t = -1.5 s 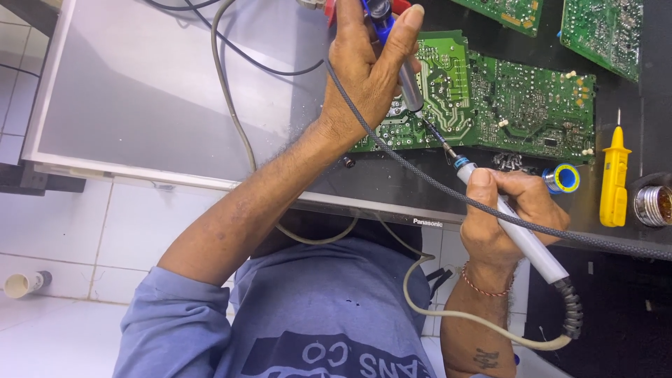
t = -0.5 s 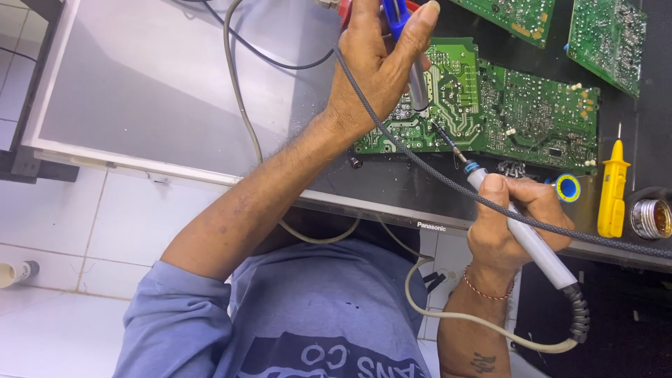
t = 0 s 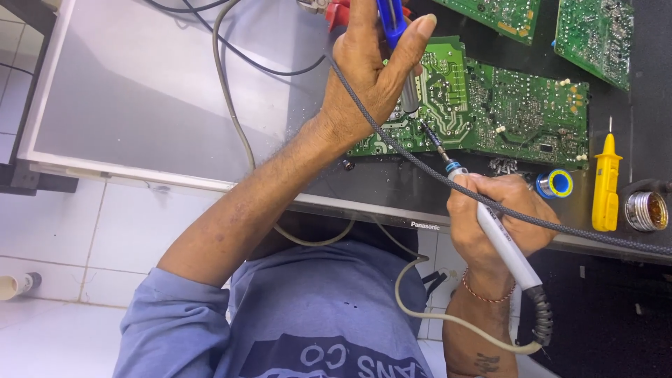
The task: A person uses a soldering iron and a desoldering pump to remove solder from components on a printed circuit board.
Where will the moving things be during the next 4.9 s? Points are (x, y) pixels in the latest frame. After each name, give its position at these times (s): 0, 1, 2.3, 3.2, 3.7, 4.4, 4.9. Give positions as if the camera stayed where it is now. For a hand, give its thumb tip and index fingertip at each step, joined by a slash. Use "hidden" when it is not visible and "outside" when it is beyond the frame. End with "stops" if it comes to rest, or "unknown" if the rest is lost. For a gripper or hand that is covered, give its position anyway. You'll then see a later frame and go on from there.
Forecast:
grey-handled soldering iron: (486, 216) (499, 212) (500, 208) (502, 211) (505, 214) (504, 213) (511, 217)
blue and silver desoldering pump: (398, 45) (399, 46) (417, 0) (424, 9) (441, 41) (432, 47) (432, 51)
left hand: (427, 27)/outside (423, 29)/outside outside outside (476, 27)/outside (463, 35)/outside (464, 44)/outside
right hand: (464, 171)/(472, 184) (479, 173)/(488, 184) (482, 173)/(485, 176) (482, 174)/(484, 180) (482, 174)/(489, 179) (484, 174)/(491, 178) (492, 179)/(499, 185)

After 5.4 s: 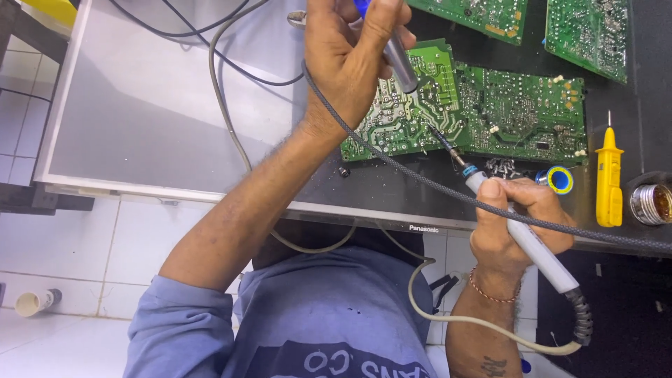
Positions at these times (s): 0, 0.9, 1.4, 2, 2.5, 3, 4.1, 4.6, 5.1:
grey-handled soldering iron: (512, 220) (499, 208) (502, 207) (545, 189) (561, 175) (621, 97) (611, 60) (594, 73) (625, 141)
blue and silver desoldering pump: (382, 31) (383, 47) (385, 36) (389, 36) (395, 42) (478, 72) (526, 66) (519, 64) (401, 18)
left hand: outside (409, 27)/outside outside outside/(413, 28) outside (504, 101)/(485, 86) (528, 83)/(530, 45) (522, 91)/(524, 45) outside
right hand: (493, 183)/(501, 192) (477, 172)/(485, 177) (480, 167)/(486, 177) (522, 152)/(521, 161) (582, 173)/(557, 142) (607, 70)/(622, 33) (541, 68)/(588, 6) (529, 78)/(572, 15) (634, 133)/(626, 81)

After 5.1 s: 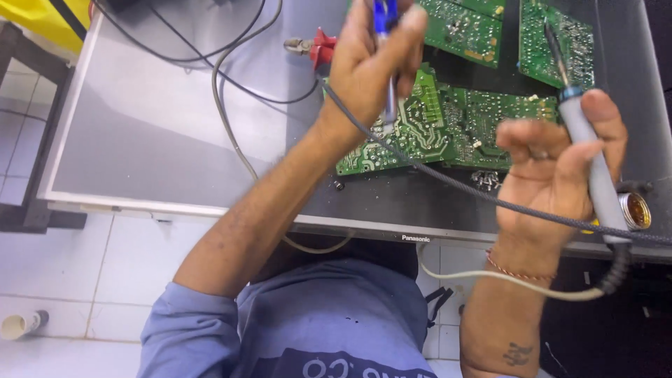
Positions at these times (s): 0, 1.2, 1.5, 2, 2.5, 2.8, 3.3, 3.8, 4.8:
grey-handled soldering iron: (588, 152) (524, 216) (521, 216) (506, 210) (504, 197) (500, 191) (486, 187) stops
blue and silver desoldering pump: (386, 47) (381, 76) (369, 74) (362, 79) (347, 78) (373, 73) (359, 78) (355, 78) (349, 80)
left hand: (418, 19)/(413, 14) (400, 61)/(396, 32) (382, 53)/(390, 78) (369, 59)/(378, 85) (350, 59)/(364, 79) (376, 61)/(386, 70) (354, 60)/(371, 74) (356, 61)/(368, 78) (356, 65)/(366, 80)
right hand: (594, 145)/(587, 100) (494, 186)/(498, 184) (490, 191)/(493, 183) (478, 185)/(480, 182) (474, 167)/(476, 169) (472, 165)/(473, 164) (456, 160)/(459, 162) stops

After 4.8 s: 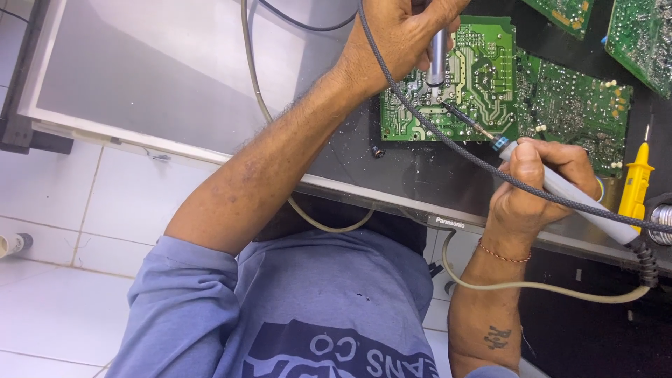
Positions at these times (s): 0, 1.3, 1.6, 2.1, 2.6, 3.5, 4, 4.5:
grey-handled soldering iron: (554, 184) (551, 186) (550, 184) (529, 201) (546, 190) (547, 189) (539, 194) (558, 178)
blue and silver desoldering pump: (439, 21) (439, 16) (438, 15) (439, 14) (440, 12) stops
left hand: outside/(455, 26) outside/(456, 11) outside/(460, 3) (465, 1)/outside outside (461, 2)/outside (463, 0)/outside outside
right hand: (524, 149)/(527, 147) (520, 146)/(523, 148) (518, 150)/(523, 149) (495, 159)/(506, 155) (518, 151)/(521, 155) (516, 150)/(520, 153) (509, 155)/(514, 156) (531, 135)/(533, 159)

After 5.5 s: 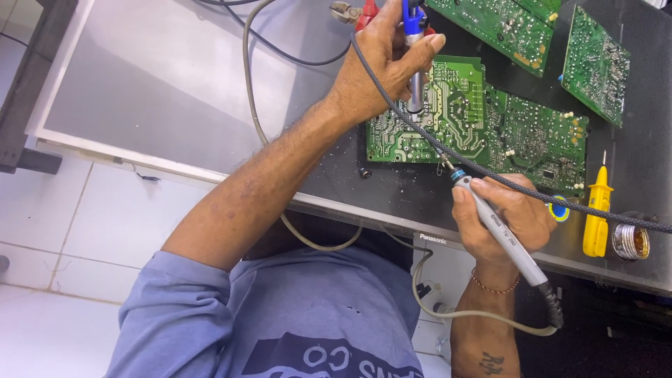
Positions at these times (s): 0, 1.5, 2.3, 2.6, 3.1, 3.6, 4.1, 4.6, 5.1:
grey-handled soldering iron: (490, 218) (537, 181) (545, 157) (543, 159) (545, 162) (541, 171) stops
left hand: (439, 42)/(430, 17) (438, 43)/(429, 9) (436, 42)/outside (437, 43)/outside (436, 42)/outside (437, 41)/(433, 4) (437, 42)/(432, 1) (438, 41)/(429, 21) (436, 40)/(424, 36)
right hand: (461, 184)/(473, 186) (504, 156)/(506, 157) (510, 140)/(510, 143) (507, 139)/(508, 142) (510, 142)/(510, 145) (507, 148)/(507, 148) (508, 147)/(507, 149) stops

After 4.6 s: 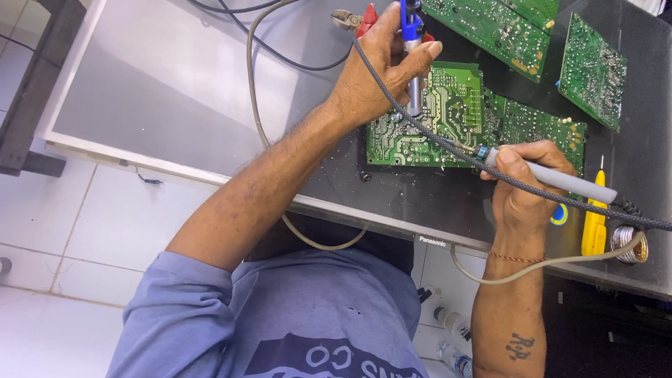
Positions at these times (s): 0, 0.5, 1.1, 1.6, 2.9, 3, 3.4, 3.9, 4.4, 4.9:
grey-handled soldering iron: (539, 173) (535, 173) (538, 172) (532, 181) (534, 180) (534, 181) (530, 193) (514, 203) stops
left hand: (436, 49)/(428, 30) (434, 48)/(423, 43) (437, 48)/(424, 43) (437, 47)/(421, 45) (437, 47)/(422, 45) (437, 46)/(422, 46) (436, 46)/(422, 45) (436, 46)/(422, 45) (438, 47)/(424, 40) (439, 48)/(423, 39)
right hand: (505, 152)/(506, 154) (506, 147)/(504, 155) (512, 145)/(513, 160) (495, 157)/(498, 154) (503, 152)/(504, 162) (503, 153)/(503, 161) (497, 164)/(501, 172) (489, 173)/(491, 174) (484, 177)/(482, 186) (490, 177)/(490, 178)

